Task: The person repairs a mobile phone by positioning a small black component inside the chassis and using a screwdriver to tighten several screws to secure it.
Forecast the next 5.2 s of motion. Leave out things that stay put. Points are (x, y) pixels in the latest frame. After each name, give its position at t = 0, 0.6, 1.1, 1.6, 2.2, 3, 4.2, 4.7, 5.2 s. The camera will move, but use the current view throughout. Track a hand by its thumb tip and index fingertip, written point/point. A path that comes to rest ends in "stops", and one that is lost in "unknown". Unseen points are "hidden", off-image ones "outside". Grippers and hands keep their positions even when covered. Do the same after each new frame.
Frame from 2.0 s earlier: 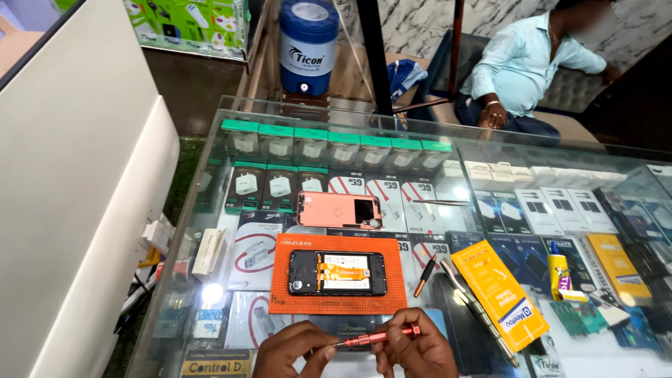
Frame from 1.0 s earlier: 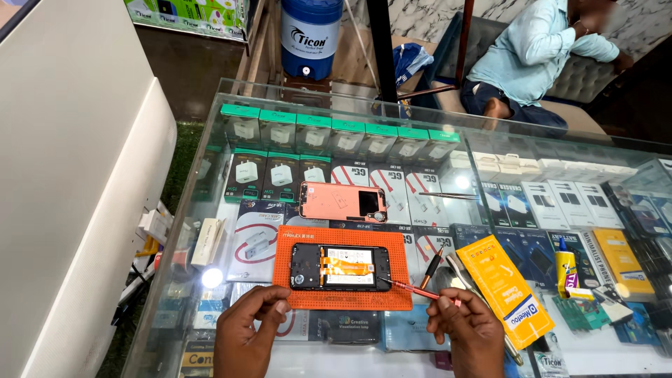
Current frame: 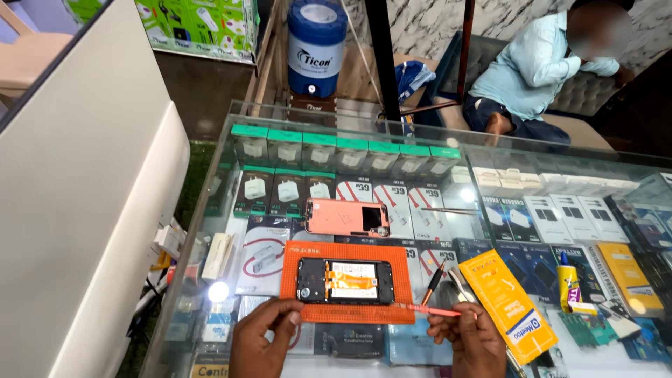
red precision screwdriver: (433, 311) (383, 323) (428, 310) (433, 305) (404, 213) (397, 216) (366, 255) (364, 256) (347, 252)
left hand: (296, 316)/(299, 307) (343, 335)/(345, 334) (318, 298)/(317, 265) (320, 298)/(321, 264) (316, 297)/(322, 264) (313, 300)/(320, 264) stops
right hand: (469, 312)/(454, 306) (400, 316)/(400, 302) (432, 312)/(446, 297) (434, 309)/(451, 295) (403, 213)/(422, 203) (395, 214)/(411, 206) (366, 259)/(382, 251) (364, 258)/(380, 251) (345, 255)/(352, 245)

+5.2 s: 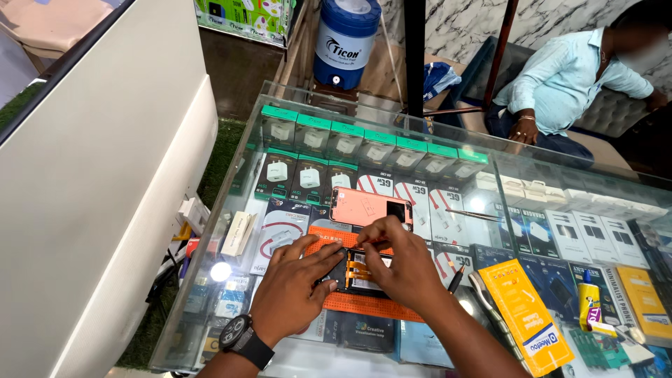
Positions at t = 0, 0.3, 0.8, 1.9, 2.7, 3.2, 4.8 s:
red precision screwdriver: (372, 245) (357, 236) (351, 237) (351, 233) (353, 233) (353, 231) (409, 213)
right hand: (369, 247)/(378, 238) (358, 241)/(362, 229) (351, 242)/(349, 227) (351, 239)/(349, 226) (353, 238)/(353, 225) (370, 241)/(356, 224) (404, 209)/(425, 208)

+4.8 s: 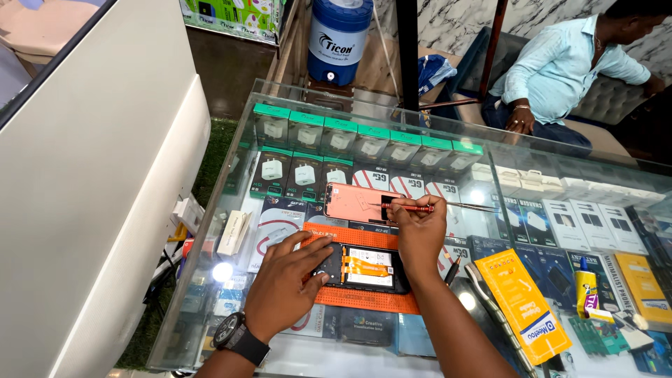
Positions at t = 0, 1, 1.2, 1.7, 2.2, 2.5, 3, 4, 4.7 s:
red precision screwdriver: (403, 207) (406, 208) (400, 219) (364, 237) (361, 238) stops
right hand: (397, 204)/(418, 202) (399, 206)/(420, 204) (394, 218)/(415, 215) (357, 239)/(377, 231) (354, 239)/(374, 233) stops

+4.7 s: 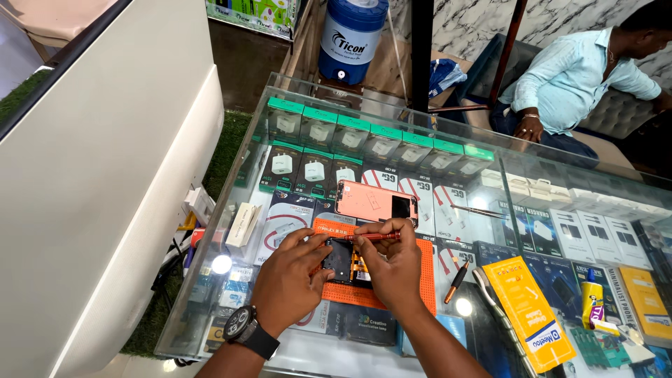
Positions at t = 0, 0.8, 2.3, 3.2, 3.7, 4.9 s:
red precision screwdriver: (368, 236) (334, 225) (340, 217) stops
right hand: (362, 239)/(382, 233) (339, 230)/(336, 218) (322, 225)/(342, 208) (343, 226)/(333, 217) (328, 220)/(345, 205) (336, 222)/(338, 213)

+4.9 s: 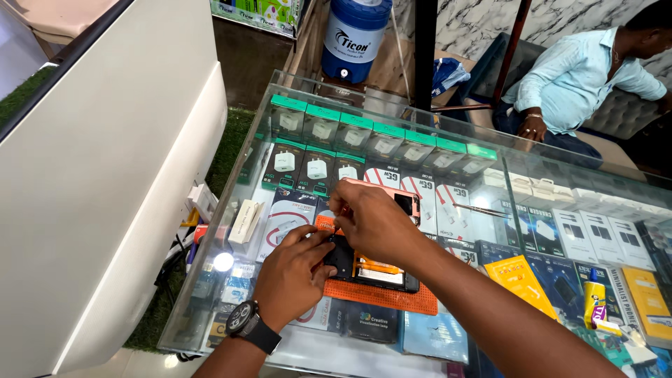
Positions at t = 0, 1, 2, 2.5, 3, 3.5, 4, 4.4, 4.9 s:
right hand: (338, 220)/(340, 210) (325, 217)/(342, 207) (328, 218)/(348, 209) (331, 222)/(346, 207) (343, 223)/(345, 212) (335, 223)/(337, 206) (330, 217)/(340, 202) (347, 232)/(331, 209) (340, 227)/(327, 204)

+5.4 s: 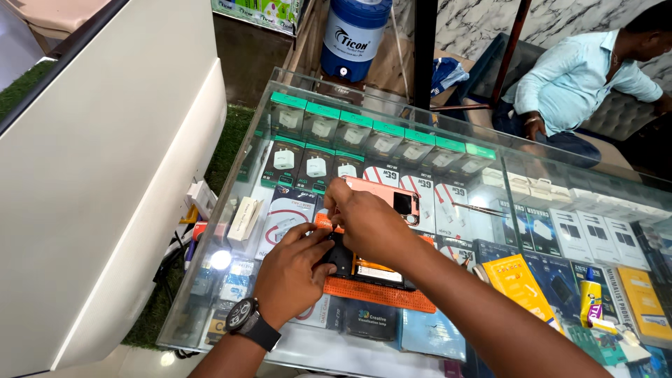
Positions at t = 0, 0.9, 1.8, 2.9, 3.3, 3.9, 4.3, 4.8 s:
right hand: (344, 224)/(334, 202) (332, 214)/(339, 199) (326, 214)/(345, 201) (340, 217)/(340, 202) stops

